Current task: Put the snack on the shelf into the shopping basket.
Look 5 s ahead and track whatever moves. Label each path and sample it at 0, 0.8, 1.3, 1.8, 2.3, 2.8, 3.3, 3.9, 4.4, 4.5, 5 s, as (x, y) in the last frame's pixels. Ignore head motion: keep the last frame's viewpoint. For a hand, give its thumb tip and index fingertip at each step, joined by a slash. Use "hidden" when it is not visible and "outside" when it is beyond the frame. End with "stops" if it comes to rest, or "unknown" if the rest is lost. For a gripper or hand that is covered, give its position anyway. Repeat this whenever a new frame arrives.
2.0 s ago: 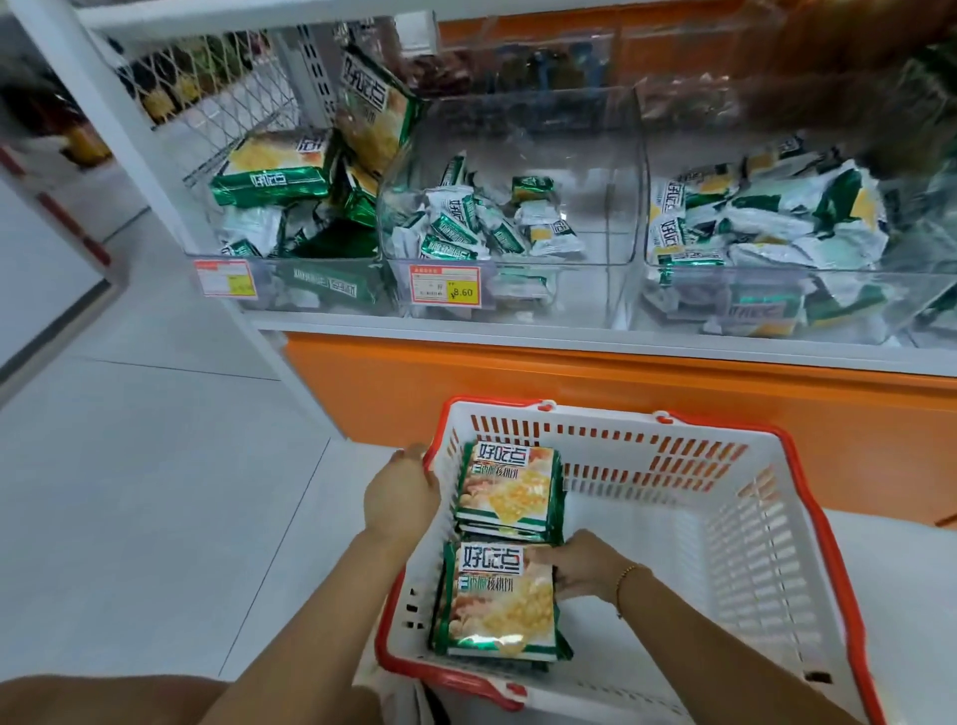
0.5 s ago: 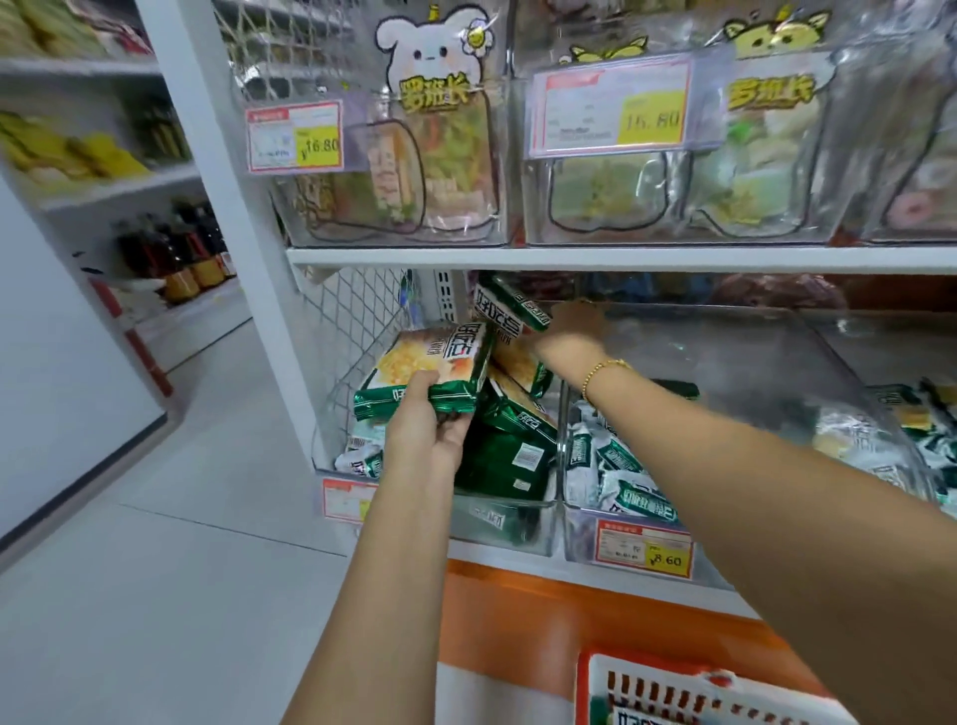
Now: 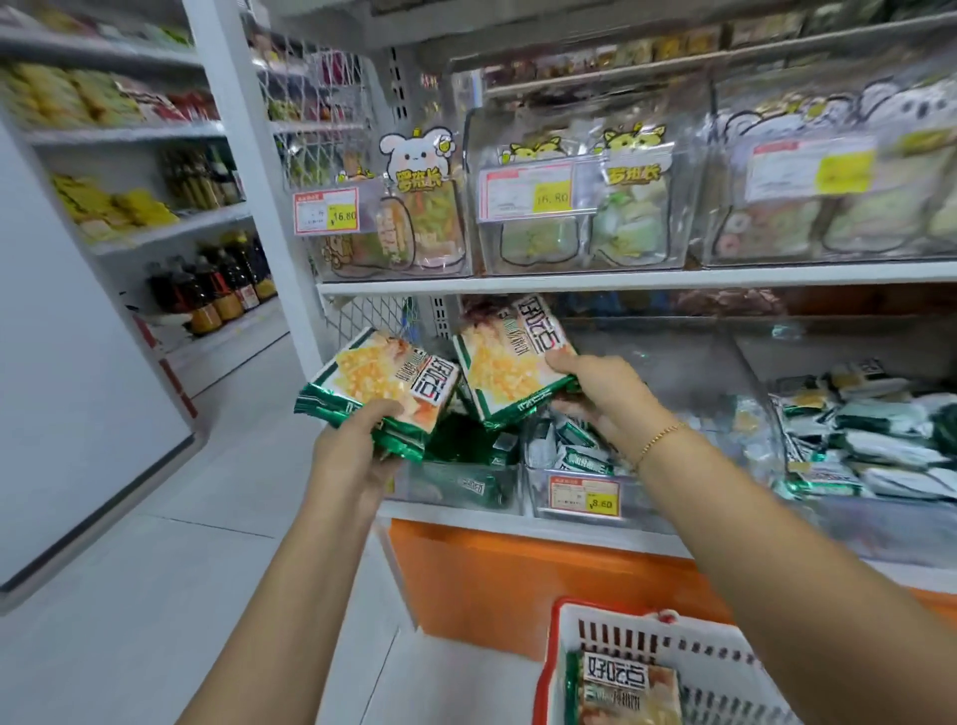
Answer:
large green biscuit pack: (381, 390) (523, 639) (536, 650) (627, 659) (618, 687) (626, 679) (611, 643) stops
large green biscuit pack: (516, 359) outside (633, 696) hidden hidden hidden hidden hidden hidden hidden hidden
large green biscuit pack: (488, 394) (488, 394) (488, 394) (488, 394) (488, 394) (488, 394) (484, 386) (452, 345) (323, 410) (321, 414) (322, 429)
large green biscuit pack: (471, 453) (471, 453) (471, 453) (471, 453) (471, 453) (471, 453) (471, 453) (471, 453) (470, 445) (473, 445) (459, 419)
left hand: (402, 407)/(394, 406) (538, 681)/(530, 668) (545, 667)/(548, 672) (598, 672)/(568, 675) outside/(551, 674) (599, 687)/(590, 657) (465, 383)/(451, 394) (441, 346)/(414, 360) (313, 436)/(317, 443) (313, 440)/(314, 450) (322, 459)/(311, 452)
right hand: (542, 357)/(553, 370) outside (638, 643)/(647, 655) (659, 650)/(648, 630) (611, 635)/(611, 628) (592, 587)/(589, 593) (529, 406)/(528, 384) (512, 381)/(508, 387) (446, 411)/(467, 403) (446, 413)/(465, 402) (436, 416)/(442, 382)

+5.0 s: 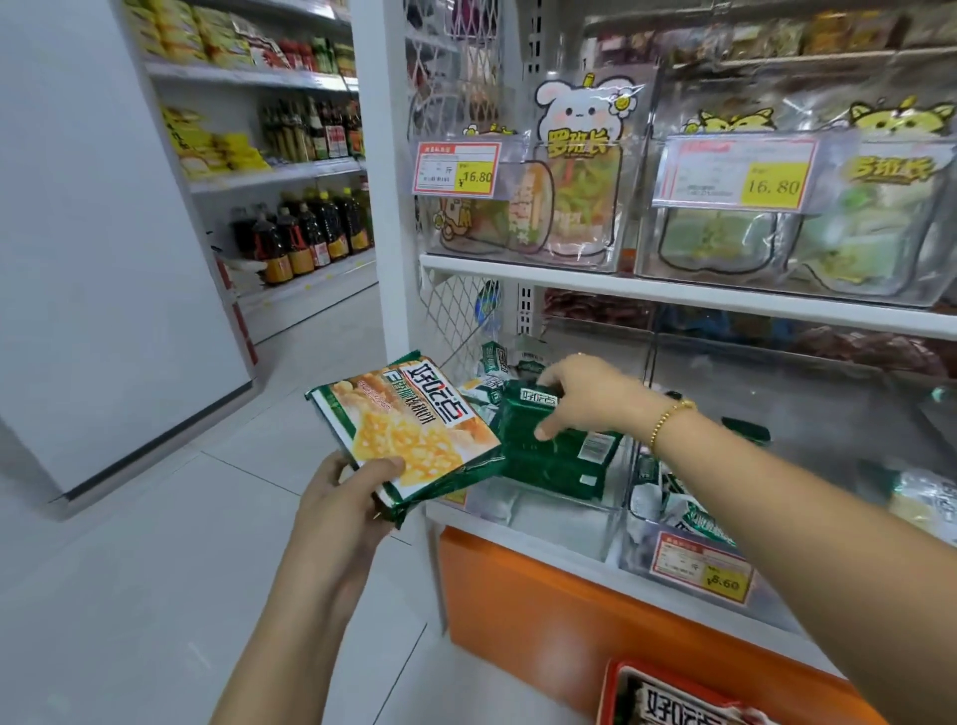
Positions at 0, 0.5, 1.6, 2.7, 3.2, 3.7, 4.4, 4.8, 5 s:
large green biscuit pack: (407, 429) (535, 601) outside hidden hidden hidden hidden hidden hidden
large green biscuit pack: (556, 441) (577, 512) outside outside outside stops
left hand: (403, 464)/(391, 454) (545, 611)/(528, 562) outside outside outside outside outside outside outside
right hand: (530, 433)/(538, 391) (560, 577)/(591, 480) outside outside outside outside outside outside outside

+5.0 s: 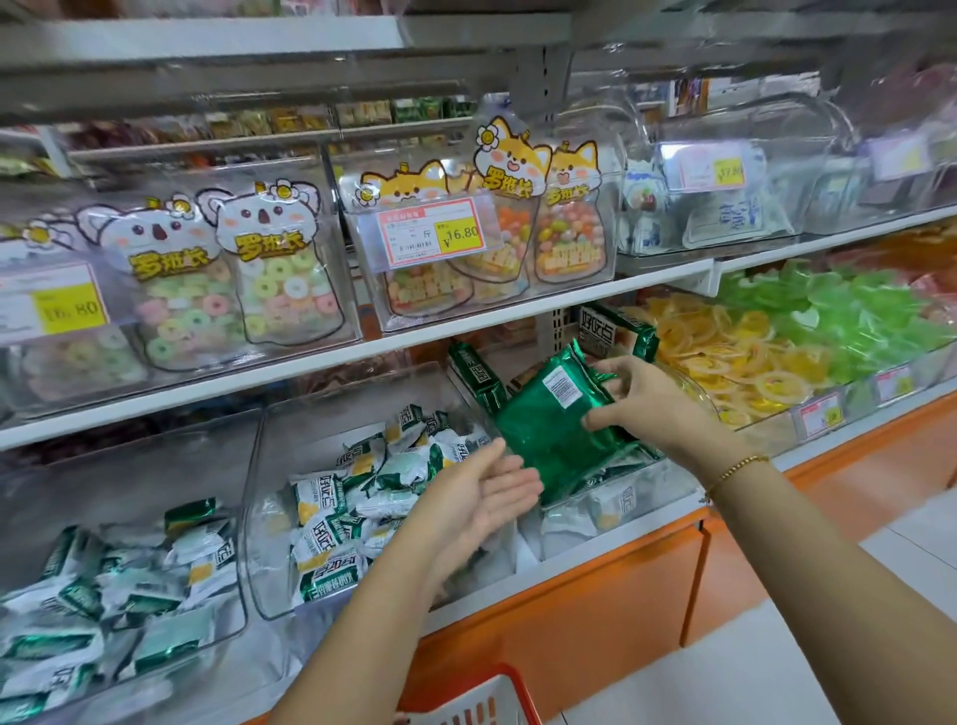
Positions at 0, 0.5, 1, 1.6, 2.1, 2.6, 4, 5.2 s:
large green biscuit pack: (561, 426) (515, 460) (331, 491) (335, 521) outside outside outside hidden
large green biscuit pack: (478, 378) (478, 378) (478, 378) (508, 381) (587, 445) outside outside outside
left hand: (510, 447)/(531, 469) (461, 449)/(500, 464) (292, 495)/(316, 482) (299, 528)/(325, 518) outside/(245, 676) outside outside (547, 376)/(555, 379)
right hand: (579, 423)/(590, 372) (580, 429)/(549, 403) (470, 410)/(513, 386) (528, 354)/(550, 380) (620, 391)/(634, 411) (387, 691)/(378, 709) outside (617, 359)/(653, 351)

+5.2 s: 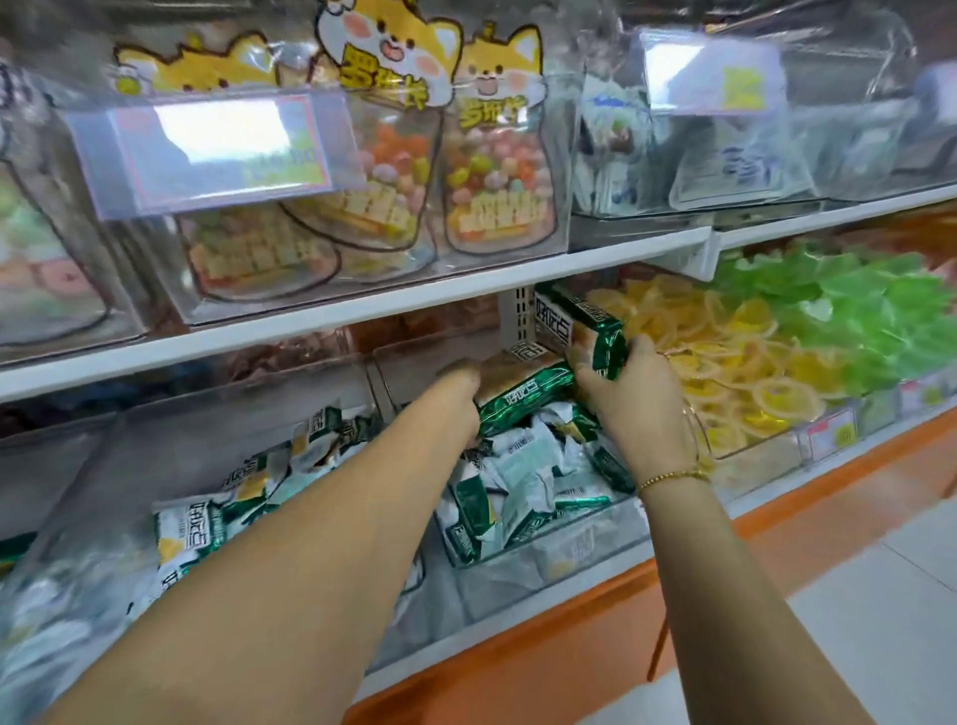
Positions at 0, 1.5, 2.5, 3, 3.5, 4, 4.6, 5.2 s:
large green biscuit pack: (580, 330) outside outside outside outside stops
right hand: (581, 356)/(627, 347) outside outside outside outside outside outside outside

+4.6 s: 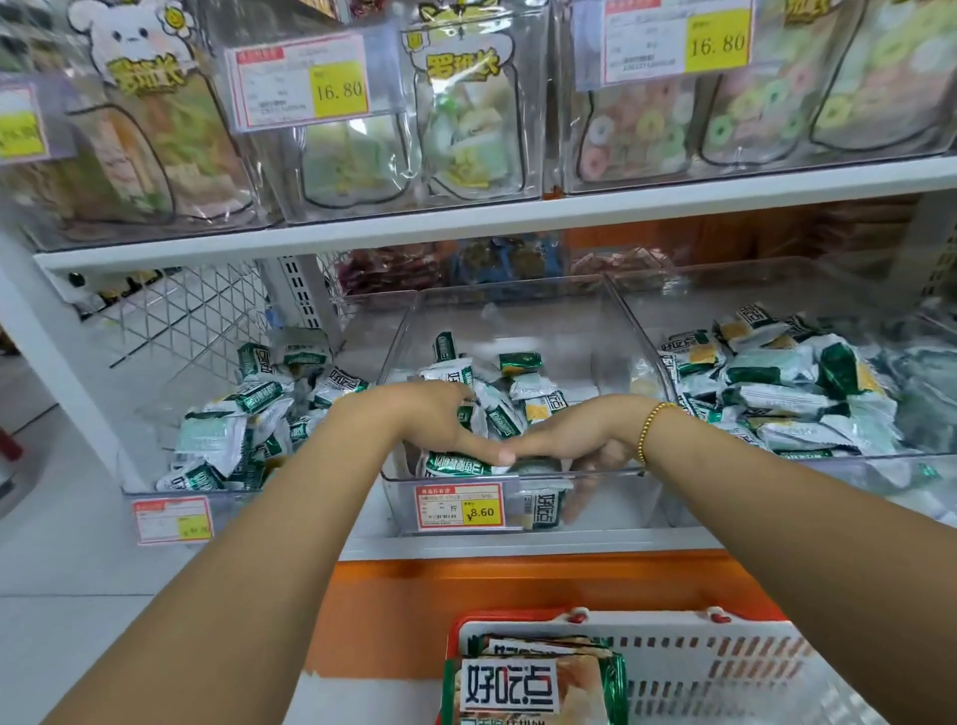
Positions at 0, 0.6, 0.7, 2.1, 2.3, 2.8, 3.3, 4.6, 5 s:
bunch of small green-white snack packets: (456, 462) (472, 460) (470, 458) hidden outside outside outside stops
bunch of small green-white snack packets: (541, 490) (533, 486) (528, 481) outside outside outside outside stops
bunch of small green-white snack packets: hidden hidden hidden hidden hidden (751, 397) (751, 397) (755, 403) (763, 371)
left hand: (518, 463)/(476, 392) (500, 508)/(478, 443) (499, 503)/(472, 429) (779, 696)/(675, 608) outside outside outside (572, 444)/(555, 367) (550, 434)/(544, 379)
right hand: (473, 465)/(512, 481) (500, 478)/(513, 441) (505, 479)/(520, 439) (831, 549)/(825, 493) (863, 717)/(864, 695) outside outside (762, 429)/(718, 368) (767, 394)/(735, 328)

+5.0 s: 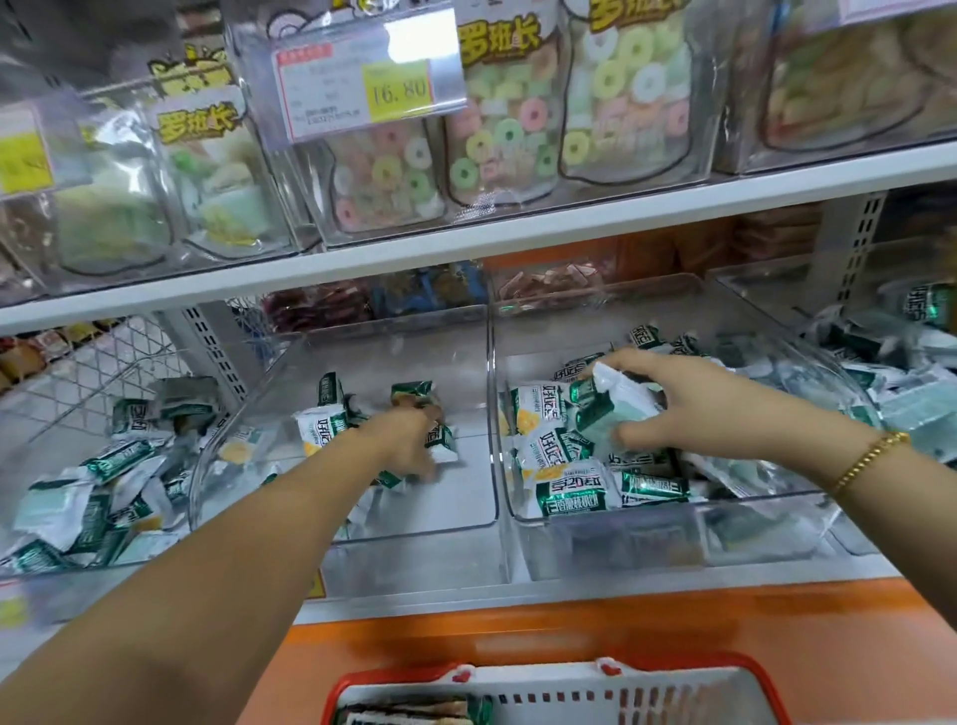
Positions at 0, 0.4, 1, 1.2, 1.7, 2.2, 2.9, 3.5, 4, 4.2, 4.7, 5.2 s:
bunch of small green-white snack packets: (434, 438) (406, 407) outside outside outside hidden hidden hidden hidden hidden hidden hidden
bunch of small green-white snack packets: (616, 407) (682, 432) outside outside hidden hidden hidden hidden hidden hidden hidden hidden
bunch of small green-white snack packets: hidden hidden (376, 469) (376, 469) (376, 469) (373, 467) (382, 467) (424, 485) (471, 488) (590, 697) outside hidden
bunch of small green-white snack packets: hidden hidden (710, 384) (710, 384) (710, 384) (702, 401) (686, 405) (617, 399) (665, 513) (710, 665) outside hidden
left hand: (434, 477)/(438, 416) (412, 434)/(409, 376) outside outside outside (375, 472)/(349, 423) (397, 486)/(366, 410) (418, 510)/(423, 451) (449, 551)/(452, 451) outside/(598, 699) outside outside
right hand: (605, 435)/(579, 364) (686, 482)/(638, 388) outside outside outside (692, 479)/(693, 371) (709, 461)/(674, 370) (601, 440)/(588, 351) (665, 556)/(632, 424) outside/(675, 613) outside outside

